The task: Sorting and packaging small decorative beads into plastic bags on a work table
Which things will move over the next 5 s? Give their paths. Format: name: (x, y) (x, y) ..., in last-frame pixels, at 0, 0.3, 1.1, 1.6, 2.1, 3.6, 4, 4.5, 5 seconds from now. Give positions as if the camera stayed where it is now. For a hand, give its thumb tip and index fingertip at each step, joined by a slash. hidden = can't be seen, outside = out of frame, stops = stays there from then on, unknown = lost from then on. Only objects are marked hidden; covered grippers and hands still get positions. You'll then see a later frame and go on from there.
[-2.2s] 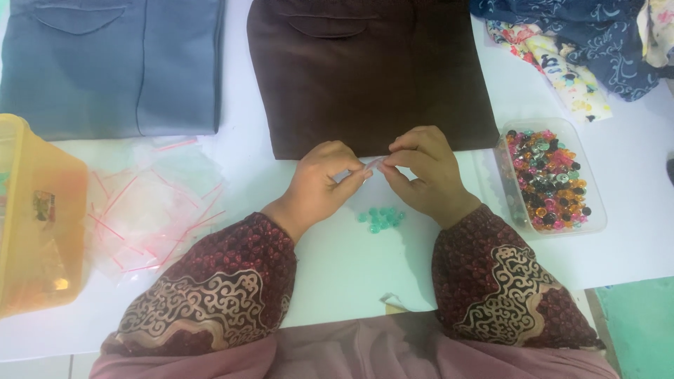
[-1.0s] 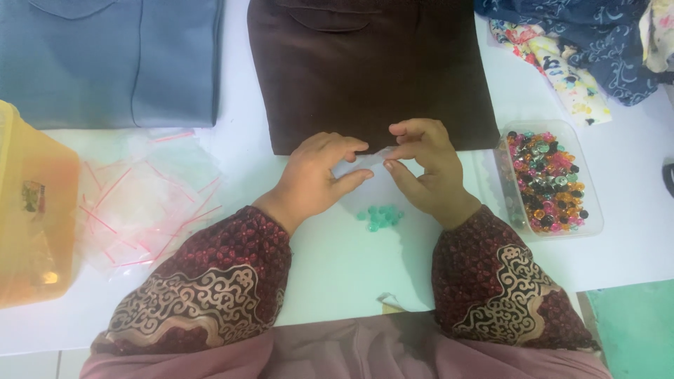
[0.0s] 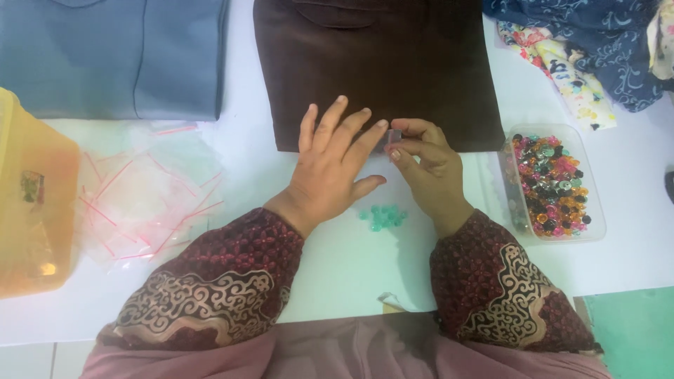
small clear zip bag: (390, 139) (376, 151) (370, 170) (378, 170) (376, 169) (297, 129) (322, 151) (354, 190) (338, 168)
left hand: (381, 175)/(385, 123) (373, 169)/(382, 120) (373, 167)/(378, 142) (369, 173)/(376, 148) (371, 175)/(377, 147) (317, 144)/(300, 104) (338, 169)/(329, 126) (369, 211)/(370, 168) (355, 188)/(350, 143)
right hand: (393, 153)/(386, 150) (380, 165)/(373, 162) (372, 177)/(362, 178) (396, 172)/(367, 164) (392, 183)/(366, 162) (403, 205)/(389, 207) (402, 199)/(393, 203) (379, 189)/(375, 175) (392, 235)/(380, 211)

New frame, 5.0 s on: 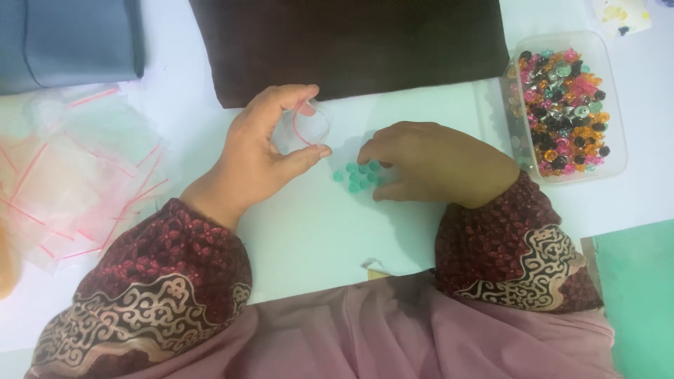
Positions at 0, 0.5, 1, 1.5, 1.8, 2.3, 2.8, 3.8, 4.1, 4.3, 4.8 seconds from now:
small clear zip bag: (302, 126) (305, 133) (325, 152) (321, 149) (290, 112) (220, 84) (261, 96) (235, 89) (225, 97) (230, 107) (273, 127)
bunch of teal beads: (359, 176) (359, 176) (359, 176) (359, 176) (359, 176) (359, 176) (359, 176) (359, 176) (248, 133) (254, 140) (279, 158)
left hand: (327, 148)/(312, 92) (329, 154)/(316, 97) (349, 174)/(347, 124) (345, 175)/(339, 122) (312, 136)/(294, 79) (205, 78)/(213, 27) (279, 114)/(265, 55) (245, 92)/(235, 41) (210, 98)/(231, 38) (202, 107)/(242, 43) (270, 144)/(295, 87)
right hand: (380, 197)/(365, 170) (387, 165)/(380, 169) (348, 155)/(348, 145) (348, 154)/(352, 149) (360, 161)/(359, 158) (377, 179)/(364, 177) (382, 172)/(373, 176) (354, 190)/(336, 171) (360, 197)/(339, 182) (357, 183)/(347, 182) (371, 188)/(355, 172)

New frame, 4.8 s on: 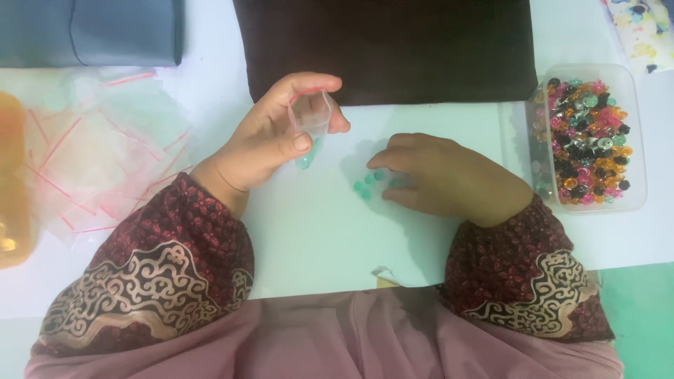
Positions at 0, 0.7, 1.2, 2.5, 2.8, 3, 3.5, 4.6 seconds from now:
small clear zip bag: (310, 123) (333, 161) (319, 138) (350, 164) (353, 164) (353, 169) (352, 153) (341, 113)
bunch of teal beads: (309, 155) (312, 148) (315, 144) hidden hidden hidden (328, 152) (342, 141)
left hand: (307, 139)/(334, 87) (350, 184)/(361, 130) (345, 163)/(346, 98) (373, 192)/(377, 132) (374, 195)/(378, 136) (367, 194)/(377, 138) (362, 177)/(359, 119) (324, 108)/(328, 106)
right hand: (391, 194)/(375, 177) (392, 154)/(380, 165) (382, 156)/(374, 161) (386, 165)/(383, 164) (381, 165)/(377, 165) (377, 178)/(369, 173) (368, 175)/(391, 133) (347, 121)/(363, 83)

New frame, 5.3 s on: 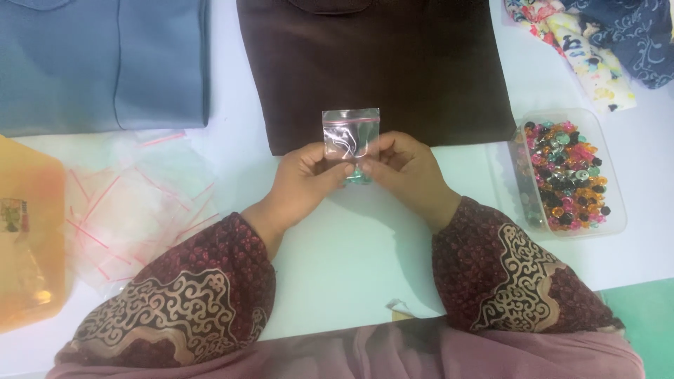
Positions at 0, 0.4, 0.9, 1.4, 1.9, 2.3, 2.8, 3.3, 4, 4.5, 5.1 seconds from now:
small clear zip bag: (351, 142) (354, 137) (353, 135) (361, 140) (358, 136) (364, 136) (361, 139) (372, 141) (363, 138) (366, 139) (358, 142)
bunch of teal beads: (356, 175) (353, 164) (353, 163) (359, 167) (355, 162) (359, 161) (358, 169) (364, 170) (360, 166) (363, 166) (357, 168)
left hand: (353, 168)/(352, 160) (358, 172)/(356, 155) (360, 173)/(357, 158) (364, 176)/(368, 154) (352, 176)/(354, 151) (355, 173)/(358, 151) (363, 176)/(364, 163) (364, 181)/(366, 155) (362, 179)/(362, 153) (357, 172)/(361, 159) (356, 170)/(360, 154)
right hand: (361, 166)/(363, 155) (356, 177)/(364, 150) (358, 176)/(361, 142) (369, 162)/(364, 141) (366, 176)/(362, 140) (367, 175)/(364, 140) (368, 168)/(365, 138) (375, 164)/(371, 141) (373, 170)/(370, 137) (369, 176)/(368, 145) (369, 173)/(365, 141)

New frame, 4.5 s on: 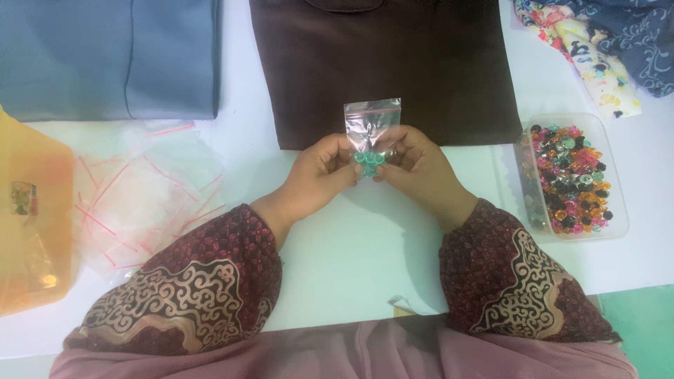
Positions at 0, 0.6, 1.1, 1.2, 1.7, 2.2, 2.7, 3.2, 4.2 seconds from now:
small clear zip bag: (372, 136) (364, 139) (366, 137) (365, 138) (366, 138) (363, 136) (366, 138) (365, 138) (362, 159)
bunch of teal beads: (369, 162) (362, 165) (363, 162) (361, 164) (363, 162) (365, 162) (367, 166) (366, 166) (363, 178)
left hand: (362, 168)/(366, 155) (361, 166)/(366, 150) (372, 176)/(371, 145) (373, 176)/(376, 150) (365, 174)/(367, 151) (360, 169)/(364, 146) (354, 160)/(361, 146) (358, 166)/(362, 148) (346, 155)/(356, 146)
right hand: (374, 172)/(374, 142) (374, 170)/(371, 138) (375, 164)/(376, 133) (371, 168)/(373, 136) (373, 169)/(369, 139) (378, 163)/(375, 133) (378, 161)/(377, 133) (376, 167)/(375, 132) (377, 159)/(375, 154)

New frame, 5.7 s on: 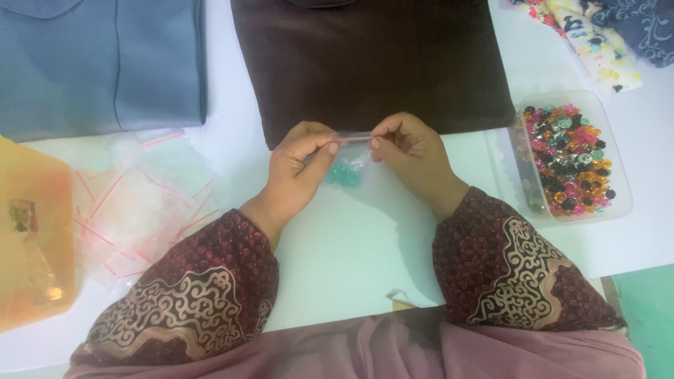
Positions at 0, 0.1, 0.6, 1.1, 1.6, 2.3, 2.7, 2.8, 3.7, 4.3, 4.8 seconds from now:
small clear zip bag: (350, 160) (350, 159) (347, 162) (350, 153) (353, 160) outside outside outside hidden hidden hidden
bunch of teal beads: (343, 175) (344, 176) (341, 178) (350, 172) (350, 183) outside outside outside hidden hidden hidden
left hand: (333, 139)/(344, 141) (334, 142)/(344, 148) (330, 140)/(338, 152) (340, 146)/(348, 151) (346, 166)/(348, 151) outside outside outside (290, 376)/(292, 360) (485, 315)/(529, 304) (556, 204)/(575, 152)
right hand: (377, 142)/(373, 139) (375, 141)/(373, 138) (370, 143)/(372, 145) (369, 144)/(371, 128) (356, 168)/(355, 137) (81, 359)/(71, 363) outside outside (283, 330)/(290, 337) (533, 280)/(530, 268) (648, 217)/(615, 198)

